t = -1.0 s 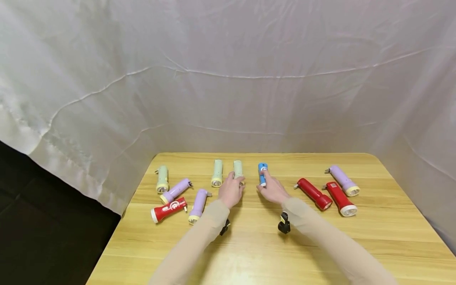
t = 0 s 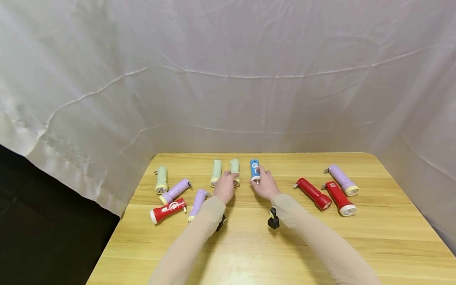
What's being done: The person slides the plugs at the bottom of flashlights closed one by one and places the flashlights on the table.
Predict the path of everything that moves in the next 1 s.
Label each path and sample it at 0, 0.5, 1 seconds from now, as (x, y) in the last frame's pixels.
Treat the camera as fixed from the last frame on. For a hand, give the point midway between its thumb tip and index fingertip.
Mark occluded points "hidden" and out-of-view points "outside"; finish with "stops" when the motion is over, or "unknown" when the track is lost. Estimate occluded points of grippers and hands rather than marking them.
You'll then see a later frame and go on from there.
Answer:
right hand: (255, 175) (254, 176) (269, 170)

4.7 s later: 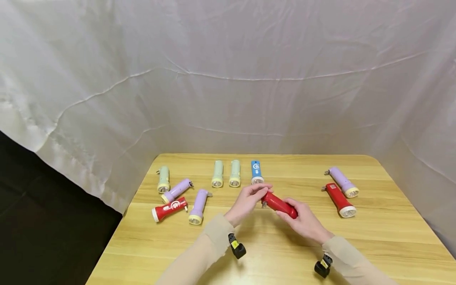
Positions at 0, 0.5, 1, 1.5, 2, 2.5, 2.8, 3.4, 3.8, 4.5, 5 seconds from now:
all-red flashlight: (280, 205) (282, 202) (282, 202) (280, 203) (277, 205) (276, 206) (276, 206) (275, 208) (273, 211) (271, 214) (271, 216)
left hand: (272, 187) (271, 190) (272, 189) (271, 191) (268, 190) (267, 192) (267, 193) (268, 194) (266, 193) (265, 192) (263, 190)
right hand: (278, 208) (280, 203) (280, 202) (280, 204) (276, 208) (275, 208) (275, 209) (273, 213) (273, 218) (276, 223) (276, 225)

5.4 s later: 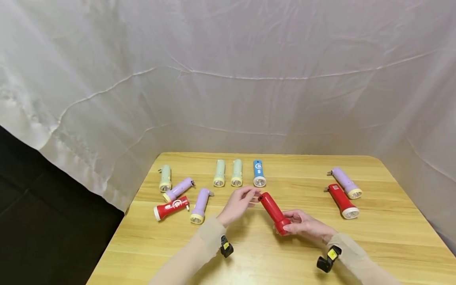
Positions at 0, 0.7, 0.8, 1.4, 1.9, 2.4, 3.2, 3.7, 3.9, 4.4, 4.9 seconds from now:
all-red flashlight: (274, 213) (286, 193) (287, 190) (287, 181) (285, 178) (283, 175) stops
left hand: (259, 190) (252, 200) (251, 201) (250, 204) (251, 204) (255, 203) unknown
right hand: (281, 222) (286, 201) (287, 198) (286, 186) (285, 183) (285, 180) (284, 182) stops

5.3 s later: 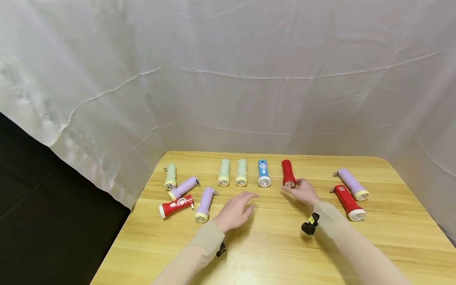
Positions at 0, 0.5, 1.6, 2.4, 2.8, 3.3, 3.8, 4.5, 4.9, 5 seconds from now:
red flashlight with white rim: (349, 203) (349, 203) (347, 202) (343, 203) (335, 204) (327, 196) (315, 191) (300, 192) (292, 194) (289, 195)
left hand: (257, 201) (260, 199) (285, 206) unknown
right hand: (290, 185) (297, 191) (341, 197) (332, 208) (327, 208) (326, 189) (314, 189) (298, 190) (289, 195) (287, 197)

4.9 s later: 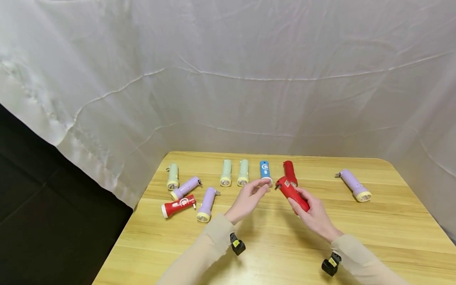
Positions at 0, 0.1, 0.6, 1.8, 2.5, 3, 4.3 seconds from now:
red flashlight with white rim: (294, 195) (291, 196) (288, 200) (288, 200) (288, 200) (286, 202) (285, 203)
left hand: (271, 183) (272, 182) (275, 183) (278, 189) (279, 191) (279, 193) (276, 195)
right hand: (291, 195) (289, 197) (287, 203) (287, 201) (286, 202) stops

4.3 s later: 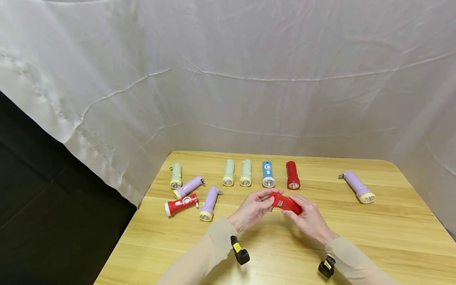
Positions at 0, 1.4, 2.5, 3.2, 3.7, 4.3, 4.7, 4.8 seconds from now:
red flashlight with white rim: (287, 203) (286, 205) (285, 205) (287, 208) (287, 208) (284, 211) (282, 213) (281, 214)
right hand: (286, 204) (285, 206) (284, 206) (287, 211) (285, 211) (283, 214) (282, 218) (282, 218)

